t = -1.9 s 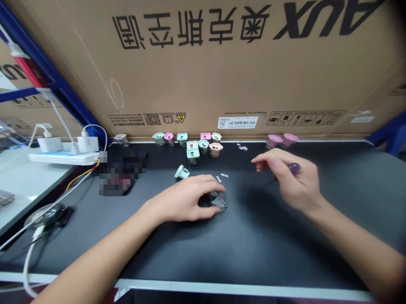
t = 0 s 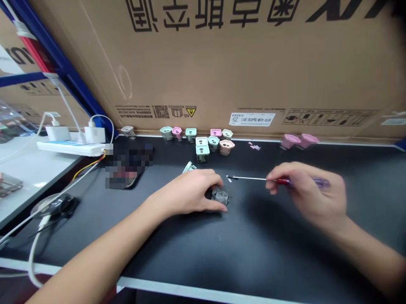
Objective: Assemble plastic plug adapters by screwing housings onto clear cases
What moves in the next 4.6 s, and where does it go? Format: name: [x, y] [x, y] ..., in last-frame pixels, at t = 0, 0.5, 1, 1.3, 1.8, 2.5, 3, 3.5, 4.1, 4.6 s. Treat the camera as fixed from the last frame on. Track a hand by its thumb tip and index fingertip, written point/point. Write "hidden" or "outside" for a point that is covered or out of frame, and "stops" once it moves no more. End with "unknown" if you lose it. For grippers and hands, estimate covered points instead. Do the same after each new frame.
red and purple handled screwdriver: [280, 181] [272, 193] [261, 177] [258, 179] [259, 178] [256, 180] [261, 185] [266, 181] [263, 187] [264, 188]
clear hexagonal case: [220, 197] [221, 197] [223, 205] [224, 205] [223, 205] [223, 203] stops
small metal blade: [229, 179] [229, 179] [229, 179] [229, 179] [226, 180] [226, 179] [231, 188] [231, 187] [233, 192] [238, 210]
left hand: [228, 213]/[220, 192] [230, 213]/[220, 193] [230, 223]/[221, 203] [230, 222]/[220, 202] [230, 223]/[221, 202] [229, 222]/[218, 201] [228, 221]/[218, 202] [223, 219]/[214, 202] stops
right hand: [286, 171]/[271, 181] [273, 187]/[262, 195] [259, 170]/[255, 178] [254, 174]/[251, 181] [258, 172]/[254, 179] [252, 177]/[249, 183] [256, 175]/[256, 190] [264, 170]/[260, 185] [259, 174]/[258, 191] [256, 169]/[258, 189]

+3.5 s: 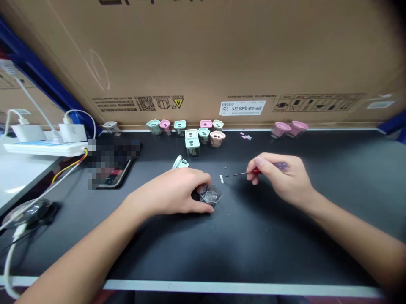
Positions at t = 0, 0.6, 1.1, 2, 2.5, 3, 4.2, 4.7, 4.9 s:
red and purple handled screwdriver: [256, 171] [253, 176] [254, 178] [254, 178] [252, 177] [254, 175] [253, 186] stops
small metal blade: [221, 179] [224, 184] [229, 201] [229, 201] [228, 201] [227, 200] [236, 215] [233, 217] [233, 217]
right hand: [253, 160]/[250, 175] [248, 164]/[248, 181] [245, 159]/[249, 179] [245, 158]/[249, 178] [242, 160]/[246, 179] [248, 156]/[249, 175] [239, 169]/[249, 189] stops

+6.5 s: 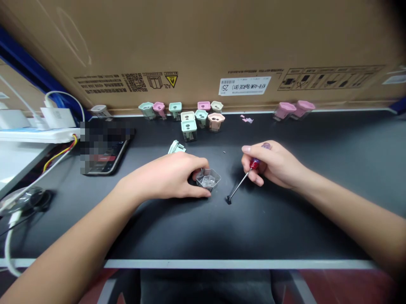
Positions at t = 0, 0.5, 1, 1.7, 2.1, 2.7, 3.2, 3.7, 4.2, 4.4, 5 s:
red and purple handled screwdriver: [251, 168] [260, 161] [262, 155] [254, 170] [260, 165] [254, 168] [256, 165] [251, 168] [259, 163] [265, 156] [267, 144]
clear hexagonal case: [208, 180] [210, 181] [215, 184] stops
small metal blade: [228, 200] [229, 198] [230, 196] [229, 197] [229, 196] [227, 192] [225, 193] [225, 194] [227, 192] [226, 185] hidden
left hand: [210, 195]/[202, 182] [212, 196]/[203, 182] [217, 198]/[211, 185] [215, 197]/[207, 183] stops
right hand: [240, 149]/[247, 171] [252, 137]/[256, 161] [257, 130]/[259, 156] [241, 150]/[249, 174] [249, 141]/[253, 167] [244, 148]/[249, 172] [246, 144]/[250, 167] [242, 149]/[246, 172] [251, 138]/[254, 164] [260, 130]/[260, 157] [271, 120]/[260, 143]

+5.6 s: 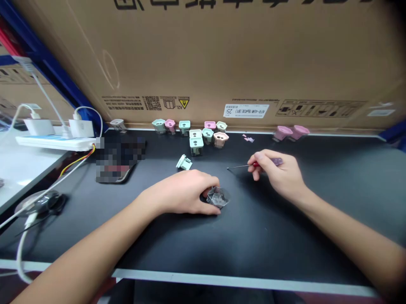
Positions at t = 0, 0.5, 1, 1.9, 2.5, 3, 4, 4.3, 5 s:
red and purple handled screwdriver: [255, 165] [272, 170] [264, 181] [256, 184] [270, 176] [272, 159] [253, 154] [247, 159] [243, 163]
clear hexagonal case: [218, 198] [218, 198] [217, 199] [226, 196] [227, 198] [226, 200] stops
mint hexagonal housing: [184, 163] [184, 163] [184, 163] [184, 163] [183, 164] [183, 164] [220, 172] [231, 190] [228, 196]
tiny screw: [228, 168] [229, 178] [224, 194] hidden hidden hidden hidden hidden hidden
left hand: [221, 213]/[210, 198] [220, 214]/[213, 198] [221, 216]/[215, 198] [224, 211]/[228, 191] [223, 201]/[222, 164] [184, 174]/[193, 155] [221, 185]/[221, 167] [234, 207]/[246, 185] [234, 212]/[242, 194]
right hand: [255, 153]/[250, 166] [279, 151]/[267, 168] [265, 162]/[257, 181] [252, 173]/[249, 189] [270, 156]/[261, 175] [279, 139]/[268, 157] [253, 159]/[245, 152] [249, 165]/[237, 156] [248, 167]/[237, 161]

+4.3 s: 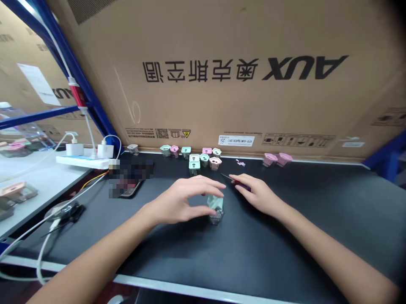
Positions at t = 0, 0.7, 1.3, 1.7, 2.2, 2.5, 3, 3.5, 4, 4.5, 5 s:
clear hexagonal case: [216, 216] [214, 216] [216, 216] [213, 215] [211, 214] [212, 210] [213, 208] [216, 210] [218, 201] [255, 168] [251, 171]
mint hexagonal housing: [215, 203] [215, 210] [214, 209] [212, 208] [214, 207] [213, 203] [214, 202] [217, 204] [224, 195] [260, 162] [256, 165]
mint square housing: [194, 165] [194, 165] [194, 165] [194, 165] [194, 165] [194, 165] [194, 165] [194, 165] [194, 165] [192, 169] [190, 173]
left hand: [215, 215]/[224, 198] [218, 223]/[226, 208] [222, 228]/[227, 207] [216, 226]/[224, 205] [213, 220]/[221, 205] [216, 216]/[221, 202] [219, 216]/[224, 200] [217, 218]/[215, 214] [214, 213]/[224, 198] [203, 185]/[209, 170] [197, 179]/[193, 176]
right hand: [236, 186]/[227, 177] [236, 188]/[227, 182] [234, 190]/[228, 186] [234, 191]/[228, 185] [234, 193]/[227, 187] [228, 200]/[222, 187] [216, 218]/[209, 191] [215, 217]/[210, 186] [221, 209]/[216, 180] [254, 170]/[258, 156] [255, 169]/[266, 150]

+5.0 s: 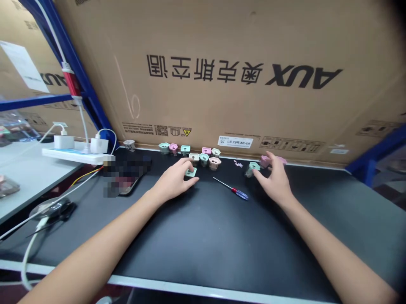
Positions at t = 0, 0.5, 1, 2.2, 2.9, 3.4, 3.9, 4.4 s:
mint square housing: [191, 172] [186, 170] [213, 187] [221, 195] [216, 204] [215, 208] [214, 204] [214, 210]
clear square case: [188, 174] [184, 175] [209, 194] [212, 192] [208, 203] [206, 205] [204, 200] hidden
left hand: [198, 178]/[194, 175] [192, 178]/[190, 163] [211, 194]/[213, 170] [215, 203]/[216, 189] [208, 212]/[212, 199] [205, 218]/[208, 203] [209, 209]/[211, 198] [214, 222]/[210, 206]
right hand: [254, 170]/[265, 152] [253, 173]/[252, 177] [238, 184]/[235, 177] [221, 204]/[220, 189] [215, 211]/[214, 197] [217, 217]/[216, 208] [218, 217]/[213, 194] [217, 216]/[214, 201]

